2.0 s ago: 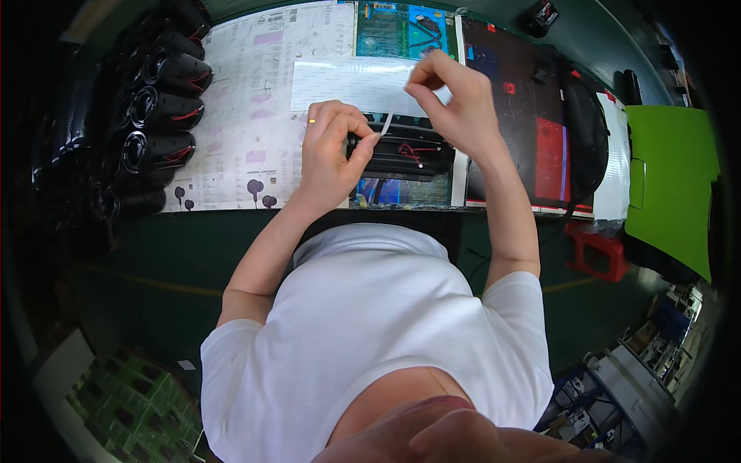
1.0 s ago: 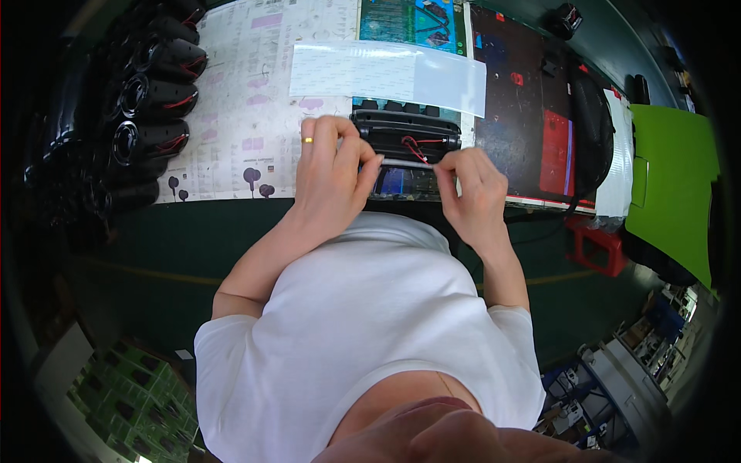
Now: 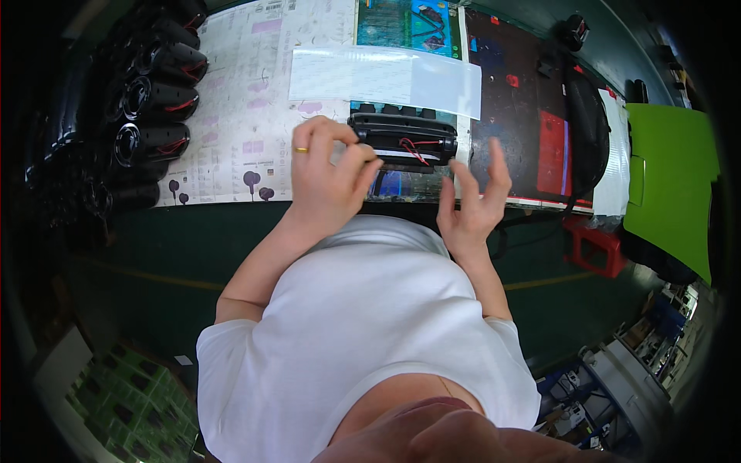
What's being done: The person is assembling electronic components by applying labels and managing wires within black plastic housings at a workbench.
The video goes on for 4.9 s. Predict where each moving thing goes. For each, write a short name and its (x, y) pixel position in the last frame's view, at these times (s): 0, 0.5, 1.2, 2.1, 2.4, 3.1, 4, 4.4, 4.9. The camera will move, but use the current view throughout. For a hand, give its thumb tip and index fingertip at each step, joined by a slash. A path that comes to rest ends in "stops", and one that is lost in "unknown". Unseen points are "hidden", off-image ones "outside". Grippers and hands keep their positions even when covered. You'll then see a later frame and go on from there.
black plastic housing with red wires: (402, 141) (405, 141) (384, 128) outside stops
black plastic housing with red wires: hidden hidden hidden (317, 59) (399, 136) stops
thin white adhesive strip: hidden hidden hidden hidden hidden hidden (414, 69) (409, 50) (407, 112)
left hand: (371, 164)/(367, 154) (392, 164)/(391, 152) (321, 123)/(292, 120) (272, 103)/(274, 46) (373, 161)/(370, 109) (367, 138)/(358, 89) (390, 89)/(392, 62) (379, 73)/(377, 69) (373, 111)/(361, 111)
right hand: (448, 173)/(453, 160) (420, 163)/(426, 157) (444, 154)/(463, 141) (444, 54)/(431, 40) (426, 156)/(437, 116) (447, 138)/(450, 107) (429, 47)/(436, 51) (441, 40)/(440, 38) (437, 113)/(438, 113)

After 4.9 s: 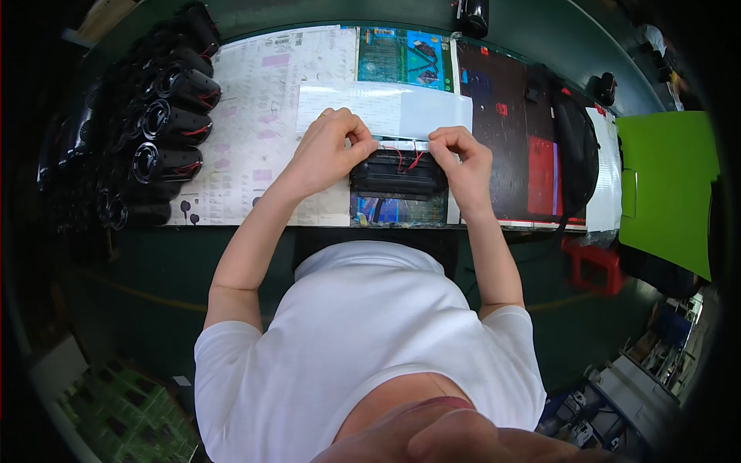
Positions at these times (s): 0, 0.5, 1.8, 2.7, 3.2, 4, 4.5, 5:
black plastic housing with red wires: (398, 172) (401, 174) (395, 172) (397, 166) (400, 171) (398, 172) (396, 165) (392, 157)
thin white adhesive strip: (403, 145) (403, 159) (404, 158) (405, 186) (404, 181) (399, 185) stops
left hand: (372, 145)/(361, 145) (370, 163)/(362, 159) (372, 165)/(363, 153) (374, 190)/(363, 188) (372, 182)/(363, 181) (388, 189)/(390, 178) (389, 195)/(392, 182) (383, 194)/(367, 176)
right hand: (431, 145)/(432, 145) (433, 164)/(438, 164) (436, 163)/(442, 153) (434, 186)/(441, 180) (435, 183)/(435, 184) (409, 188)/(410, 178) (407, 189)/(409, 180) (416, 194)/(433, 182)

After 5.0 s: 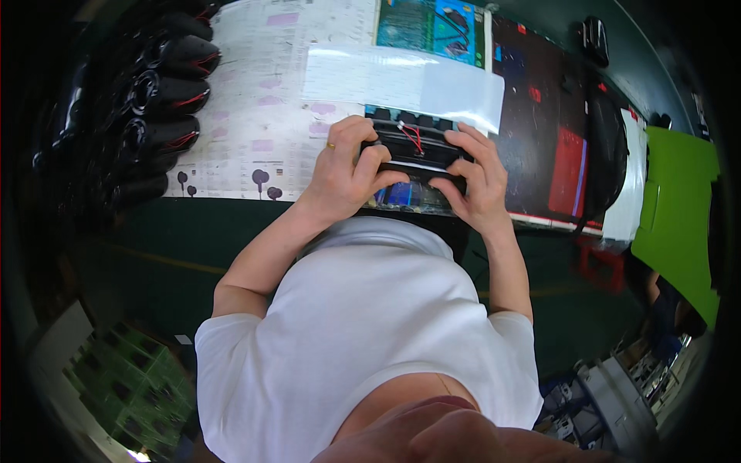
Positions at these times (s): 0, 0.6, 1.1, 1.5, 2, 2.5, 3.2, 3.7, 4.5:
black plastic housing with red wires: (415, 149) (498, 1) (555, 29) stops
black plastic housing with red wires: (188, 56) (186, 49) (343, 81) (417, 149) stops
thin white adhesive strip: hidden hidden hidden hidden hidden (419, 72) (426, 77) (427, 142) (422, 136)
left hand: (398, 174)/(382, 155) (190, 56)/(173, 39) (311, 90)/(294, 65) (385, 145)/(374, 128) (399, 90)/(405, 68) (404, 87)/(407, 65) (397, 83)/(388, 89) (388, 144)/(379, 142) (382, 143)/(370, 125)
right hand: (434, 177)/(455, 168) (506, 24)/(518, 16) (440, 122)/(458, 75) (436, 172)/(439, 129) (436, 73)/(434, 53) (428, 63)/(428, 60) (460, 84)/(458, 81) (459, 151)/(463, 152) (465, 150)/(479, 150)

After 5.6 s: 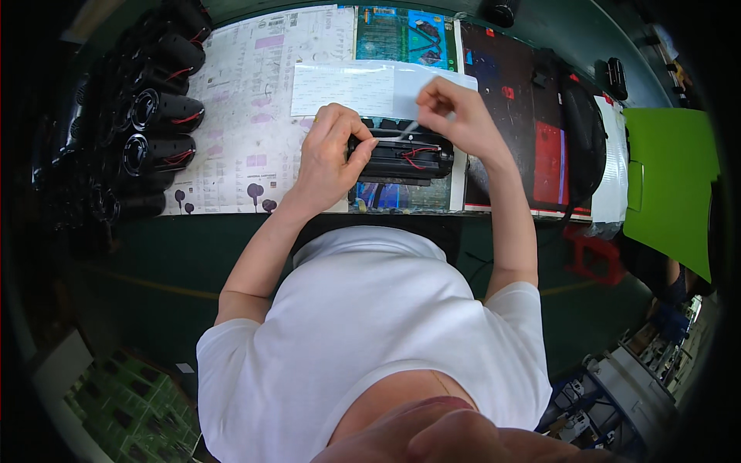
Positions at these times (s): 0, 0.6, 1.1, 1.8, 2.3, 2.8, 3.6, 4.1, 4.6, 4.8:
black plastic housing with red wires: (401, 156) (399, 153) (399, 154) (401, 156) (394, 153) outside outside outside stops
black plastic housing with red wires: (166, 111) (166, 111) (166, 111) (166, 111) (166, 111) (165, 118) (398, 157) stops
thin white adhesive strip: (402, 134) (403, 175) (402, 165) (402, 171) (408, 165) hidden hidden hidden hidden hidden
left hand: (371, 143)/(363, 139) (372, 173)/(365, 171) (370, 162)/(360, 161) (393, 179)/(396, 165) (390, 178)/(367, 158) (165, 116)/(159, 88) (371, 146)/(356, 134) (364, 93)/(361, 79) (376, 97)/(381, 77) (378, 97)/(383, 76)
right hand: (424, 118)/(422, 106) (435, 175)/(439, 170) (433, 166)/(437, 159) (410, 173)/(411, 165) (429, 177)/(449, 167) (447, 5)/outside (425, 184)/(425, 133) (423, 109)/(421, 84) (395, 75)/(393, 66) (398, 68)/(398, 64)

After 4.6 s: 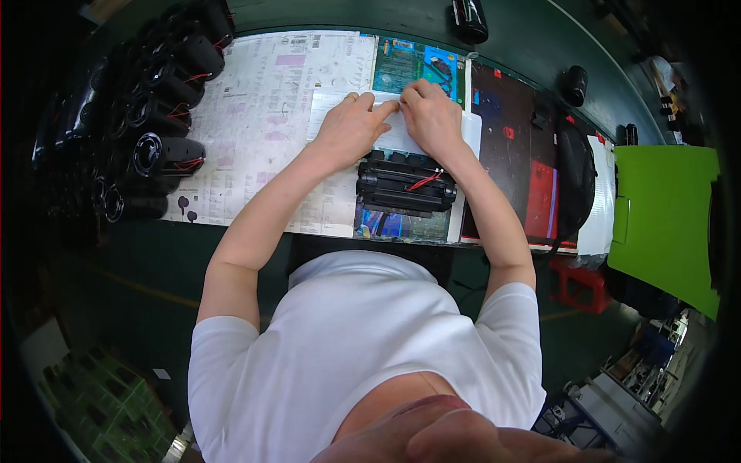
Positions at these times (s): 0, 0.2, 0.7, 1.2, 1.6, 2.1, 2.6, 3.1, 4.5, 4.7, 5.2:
thin white adhesive strip: hidden (399, 111) (410, 105) (411, 157) (411, 176) (413, 173) (389, 167) (411, 176) (408, 195) (413, 198) hidden
left hand: (385, 128)/(392, 109) (387, 128)/(394, 108) (383, 125)/(376, 126) (383, 155)/(373, 152) (377, 177)/(371, 173) (381, 174)/(374, 170) (380, 203)/(374, 158) (380, 173)/(373, 166) (380, 193)/(371, 191) (377, 194)/(369, 188) (396, 206)/(391, 192)
right hand: (405, 107)/(404, 99) (410, 102)/(409, 98) (438, 94)/(436, 90) (438, 157)/(433, 155) (440, 182)/(443, 181) (442, 180)/(452, 181) (417, 176)/(414, 162) (440, 175)/(443, 160) (433, 198)/(438, 193) (441, 203)/(445, 196) (411, 202)/(419, 196)

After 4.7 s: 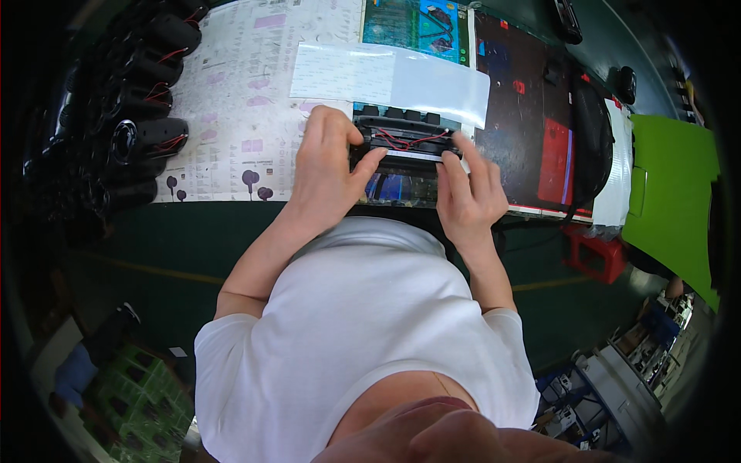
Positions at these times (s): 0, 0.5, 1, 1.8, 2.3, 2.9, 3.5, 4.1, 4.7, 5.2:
black plastic housing with red wires: (405, 144) (400, 142) (439, 34) outside stops
black plastic housing with red wires: (150, 139) (150, 139) (142, 140) (391, 142) (404, 144) stops
thin white adhesive strip: hidden hidden hidden hidden hidden hidden (400, 71) (411, 67) (409, 131) (411, 131)
left hand: (372, 153)/(361, 147) (394, 166)/(387, 151) (184, 124)/(160, 120) (356, 122)/(338, 110) (374, 129)/(356, 115) (367, 84)/(370, 66) (372, 81)/(379, 58) (382, 74)/(374, 82) (373, 132)/(362, 128) (372, 135)/(367, 131)
right hand: (444, 162)/(448, 154) (411, 161)/(419, 154) (457, 64)/(481, 59) (415, 179)/(416, 114) (432, 169)/(429, 118) (399, 60)/(398, 50) (427, 50)/(431, 49) (443, 62)/(440, 64) (442, 141)/(446, 143) (442, 140)/(449, 141)

